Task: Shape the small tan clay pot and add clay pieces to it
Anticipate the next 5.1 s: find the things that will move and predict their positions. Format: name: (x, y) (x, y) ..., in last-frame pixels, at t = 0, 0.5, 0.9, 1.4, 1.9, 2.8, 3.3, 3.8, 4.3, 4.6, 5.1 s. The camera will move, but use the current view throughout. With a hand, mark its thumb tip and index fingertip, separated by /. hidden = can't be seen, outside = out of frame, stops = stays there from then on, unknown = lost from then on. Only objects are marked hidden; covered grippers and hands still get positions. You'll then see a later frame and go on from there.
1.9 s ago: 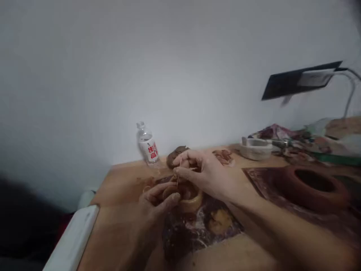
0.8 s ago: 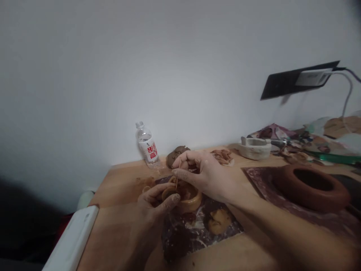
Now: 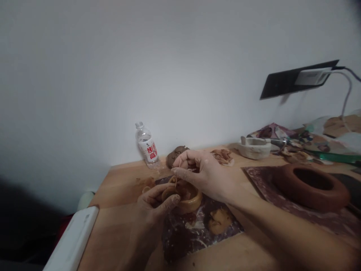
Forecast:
left hand: (182, 196)/(179, 187) (182, 196)/(180, 187) (181, 196)/(180, 188) (183, 197)/(179, 189) (183, 199)/(179, 190) (182, 197)/(181, 185) (179, 194)/(173, 179) (181, 196)/(177, 185) stops

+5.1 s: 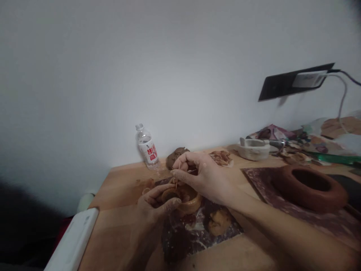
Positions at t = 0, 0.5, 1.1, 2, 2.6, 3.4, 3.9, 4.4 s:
left hand: (181, 200)/(178, 187) (181, 199)/(178, 188) (180, 199)/(178, 188) (183, 201)/(181, 192) (184, 203)/(182, 192) (179, 195)/(175, 186) (178, 193)/(175, 181) (181, 196)/(179, 187)

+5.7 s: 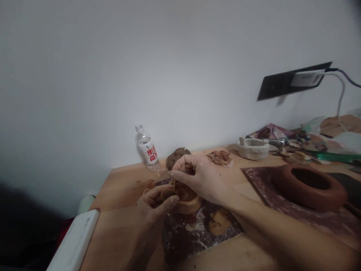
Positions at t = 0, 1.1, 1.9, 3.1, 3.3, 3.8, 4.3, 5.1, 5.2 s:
left hand: (180, 196)/(178, 189) (180, 197)/(178, 189) (181, 199)/(178, 191) (182, 200)/(181, 191) (183, 200)/(180, 191) (181, 200)/(180, 192) (182, 198)/(181, 188) (174, 187)/(180, 182) (176, 190)/(177, 179)
right hand: (171, 173)/(175, 176) (170, 171)/(175, 175) (170, 173)/(177, 176) (170, 173)/(175, 175) (169, 171)/(177, 175) (169, 175)/(176, 177) (172, 165)/(178, 168) stops

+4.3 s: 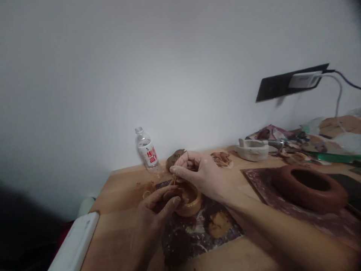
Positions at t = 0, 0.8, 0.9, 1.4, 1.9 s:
left hand: (182, 200)/(180, 190) (173, 189)/(179, 184) (175, 192)/(177, 181) (175, 193)/(173, 183) (176, 195)/(176, 186)

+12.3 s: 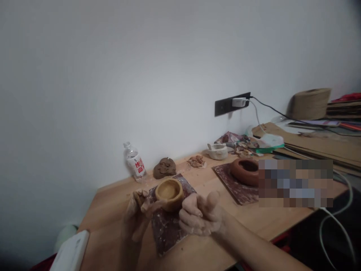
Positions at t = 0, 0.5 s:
left hand: (135, 198)/(137, 195) (144, 198)/(144, 198)
right hand: (215, 191)/(199, 214) (170, 199)/(175, 214)

